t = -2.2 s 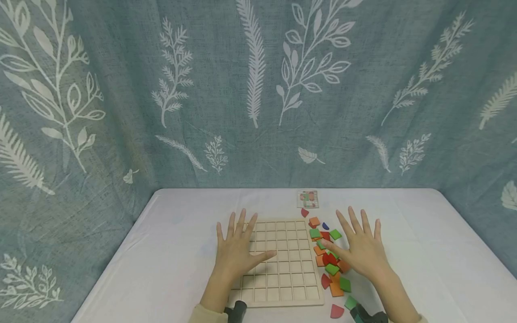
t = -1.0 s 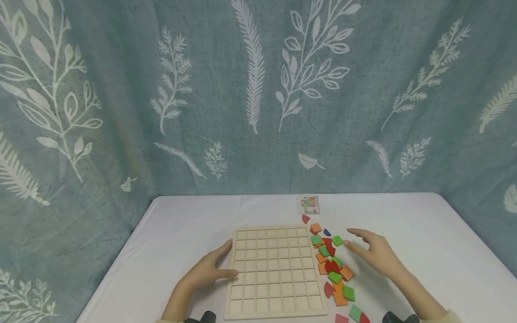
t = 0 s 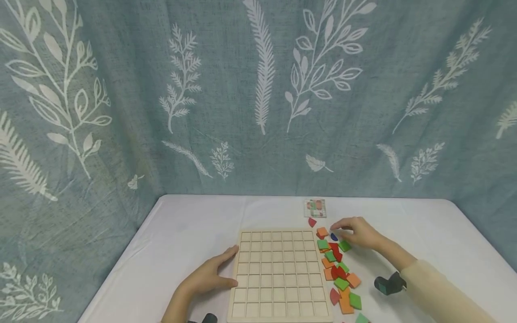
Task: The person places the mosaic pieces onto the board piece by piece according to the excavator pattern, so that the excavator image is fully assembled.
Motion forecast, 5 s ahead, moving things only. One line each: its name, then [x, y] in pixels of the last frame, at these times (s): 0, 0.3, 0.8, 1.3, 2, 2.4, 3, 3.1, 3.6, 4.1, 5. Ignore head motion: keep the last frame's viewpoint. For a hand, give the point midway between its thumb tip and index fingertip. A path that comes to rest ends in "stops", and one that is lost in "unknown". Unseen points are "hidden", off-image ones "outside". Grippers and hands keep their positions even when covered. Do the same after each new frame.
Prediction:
blue semicircle tile: [334, 237] [333, 237] [335, 237] [334, 237] [341, 230] [328, 226] [297, 233] [288, 235] [267, 237] stops
right hand: [322, 230] [319, 235] [320, 235] [322, 234] [329, 227] [318, 225] [287, 232] [279, 234] [258, 234] [254, 233] [261, 225]

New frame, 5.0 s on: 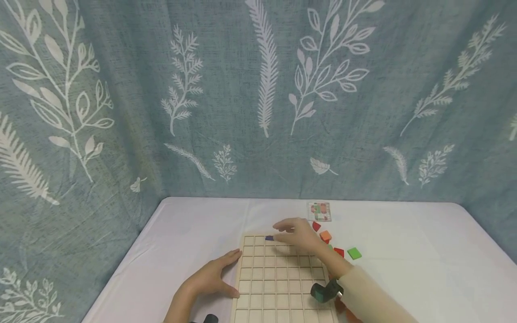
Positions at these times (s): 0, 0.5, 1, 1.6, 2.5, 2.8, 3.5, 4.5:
right hand: [264, 229] [300, 220] [301, 222] [301, 225] [305, 228] [305, 228] [306, 229] [294, 228]

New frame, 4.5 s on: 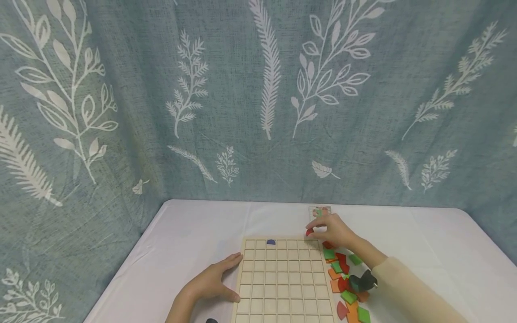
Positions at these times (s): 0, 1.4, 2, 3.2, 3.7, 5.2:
red quarter-circle tile: [309, 232] [262, 252] stops
right hand: [296, 231] [249, 250] [246, 252] [280, 235] [318, 228] [321, 235]

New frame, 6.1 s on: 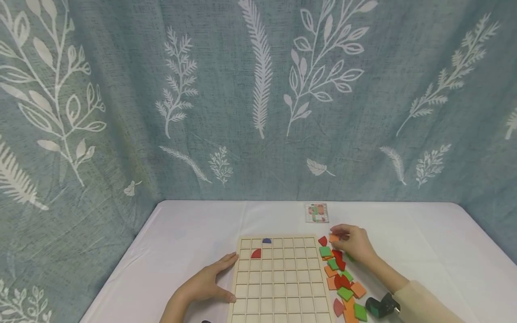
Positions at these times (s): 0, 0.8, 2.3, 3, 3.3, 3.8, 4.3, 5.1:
orange square tile: [334, 238] [330, 233] [258, 263] stops
right hand: [319, 234] [314, 230] [243, 260] [241, 261] [242, 262] [242, 264] [251, 255] [323, 249]

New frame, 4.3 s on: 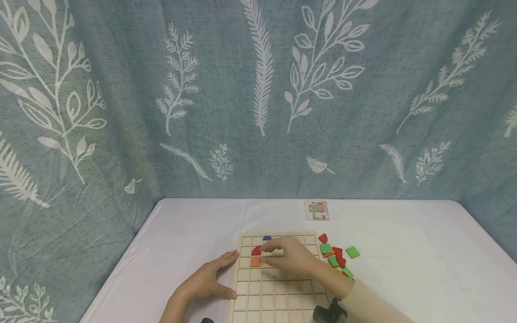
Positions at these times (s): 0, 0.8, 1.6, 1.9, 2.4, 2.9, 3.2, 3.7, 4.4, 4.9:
red quarter-circle tile: [342, 262] [342, 262] [340, 259] [339, 261] [342, 259] [320, 260] [294, 262] [264, 264] [254, 273] [255, 270]
right hand: [252, 252] [324, 247] [325, 258] [324, 259] [326, 256] [306, 258] [282, 260] [253, 264] [242, 271] [239, 269]

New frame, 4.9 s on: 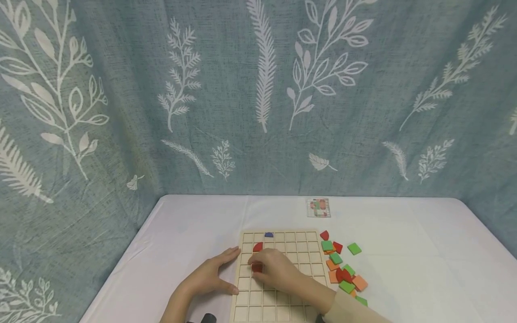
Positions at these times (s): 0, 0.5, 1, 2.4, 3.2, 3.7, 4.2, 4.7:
right hand: [241, 266] [242, 266] [244, 269] [328, 242] [326, 243] [321, 243] [323, 244] [326, 241]

